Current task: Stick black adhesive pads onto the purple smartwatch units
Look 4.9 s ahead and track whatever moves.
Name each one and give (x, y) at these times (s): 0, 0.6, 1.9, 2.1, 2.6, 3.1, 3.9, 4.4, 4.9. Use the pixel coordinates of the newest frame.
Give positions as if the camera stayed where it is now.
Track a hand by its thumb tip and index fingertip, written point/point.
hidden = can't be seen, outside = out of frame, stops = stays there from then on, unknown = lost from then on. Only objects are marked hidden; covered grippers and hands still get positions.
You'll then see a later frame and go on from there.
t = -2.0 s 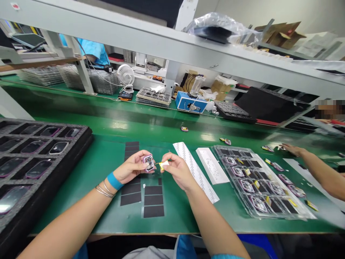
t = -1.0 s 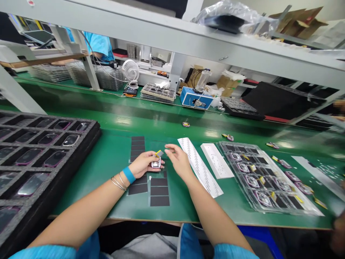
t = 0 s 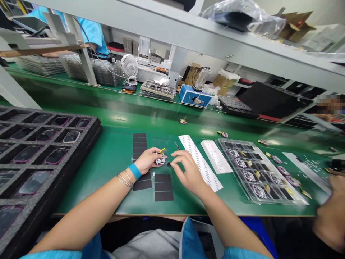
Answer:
purple smartwatch unit with yellow-taped battery: (160, 158) (158, 161) (159, 159) (158, 155) (161, 154) (157, 148) (34, 171) hidden hidden
black adhesive pad: (169, 165) (161, 158) hidden hidden hidden hidden hidden hidden hidden
left hand: (165, 155)/(163, 153) (166, 154)/(163, 153) (162, 155)/(163, 151) (159, 152)/(161, 148) (166, 154)/(166, 149) (160, 148)/(161, 140) (54, 174)/(45, 154) unknown
right hand: (172, 162)/(171, 165) (162, 159)/(166, 157) (163, 154)/(161, 155) (162, 156)/(157, 156) (161, 159)/(160, 146) (166, 151)/(168, 140) (168, 148)/(170, 143) (170, 147)/(171, 144) (171, 146)/(170, 144)

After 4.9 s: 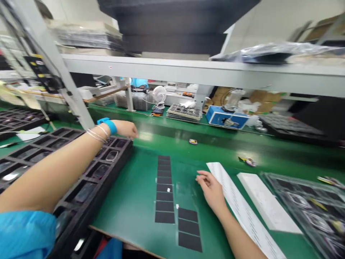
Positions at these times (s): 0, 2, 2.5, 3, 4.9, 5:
purple smartwatch unit: (193, 142) (63, 189) hidden hidden hidden hidden
purple smartwatch unit with yellow-taped battery: (250, 162) (250, 162) (250, 162) (250, 162) (235, 151) (230, 148)
left hand: (137, 138)/(135, 140) (65, 183)/(79, 172) unknown

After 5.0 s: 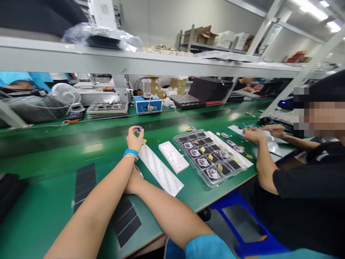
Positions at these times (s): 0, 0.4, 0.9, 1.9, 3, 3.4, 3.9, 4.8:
purple smartwatch unit with yellow-taped battery: (137, 131) (86, 178) (89, 188) (93, 185) stops
left hand: (142, 130)/(138, 127) (87, 165)/(90, 165) (83, 187)/(93, 170) (88, 195)/(95, 172) (91, 199)/(86, 180) (91, 200)/(82, 181) (92, 199)/(83, 184) (84, 194)/(89, 177)
right hand: (113, 177)/(116, 171) (111, 177)/(110, 176) (105, 176)/(102, 173) (95, 191)/(94, 191) (96, 191)/(93, 193) (93, 193)/(92, 192) (94, 193)/(92, 192) (159, 147)/(158, 146)

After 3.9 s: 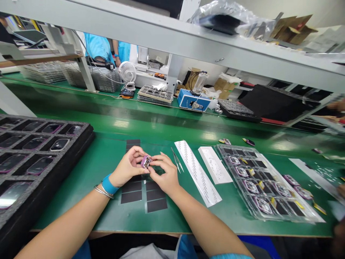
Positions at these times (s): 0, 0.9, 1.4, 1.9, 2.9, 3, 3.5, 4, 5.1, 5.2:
purple smartwatch unit with yellow-taped battery: (146, 162) (147, 161) (147, 164) (147, 164) (140, 155) (142, 158) (148, 169) (149, 173) (153, 175) (154, 178)
left hand: (149, 172)/(142, 155) (147, 165)/(147, 151) (147, 171)/(149, 155) (149, 173)/(151, 156) (142, 159)/(142, 149) (143, 160)/(144, 151) (152, 168)/(153, 163) (154, 169)/(154, 166) (159, 173)/(158, 169) (159, 173)/(158, 169)
right hand: (149, 167)/(148, 166) (210, 149)/(208, 148) (154, 164)/(154, 166) (154, 165)/(151, 169) (149, 166)/(149, 161) (153, 162)/(153, 154) (154, 162)/(151, 157) (164, 174)/(161, 176) (166, 185)/(164, 187) (171, 181)/(168, 182)

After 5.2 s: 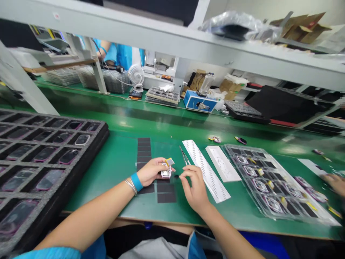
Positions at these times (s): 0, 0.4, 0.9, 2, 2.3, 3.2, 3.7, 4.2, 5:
purple smartwatch unit with yellow-taped battery: (166, 172) (158, 162) (157, 165) (160, 163) (159, 162) (159, 159) (150, 147) (134, 176) hidden
black adhesive pad: (177, 176) (167, 157) (161, 163) hidden hidden hidden hidden hidden hidden
left hand: (172, 167)/(170, 164) (164, 158)/(161, 156) (165, 159)/(162, 157) (166, 165)/(164, 158) (161, 160)/(163, 155) (165, 160)/(166, 154) (155, 152)/(154, 141) (138, 181)/(139, 160) unknown
right hand: (182, 174)/(180, 175) (168, 156)/(173, 155) (162, 164)/(165, 161) (166, 156)/(165, 156) (163, 160)/(158, 161) (160, 163)/(161, 152) (172, 150)/(174, 142) (170, 153)/(171, 146) (193, 135)/(195, 132)

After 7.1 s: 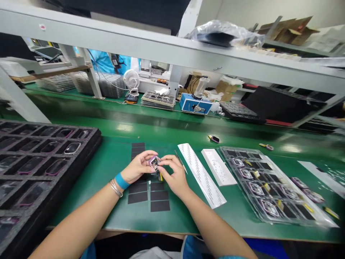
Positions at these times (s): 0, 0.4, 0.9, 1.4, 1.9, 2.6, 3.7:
right hand: (160, 166)/(158, 165) (159, 167)/(158, 167) (160, 168)/(159, 168) (207, 151)/(206, 151) (165, 161)/(164, 161) (162, 165)/(158, 167) (160, 163)/(160, 164)

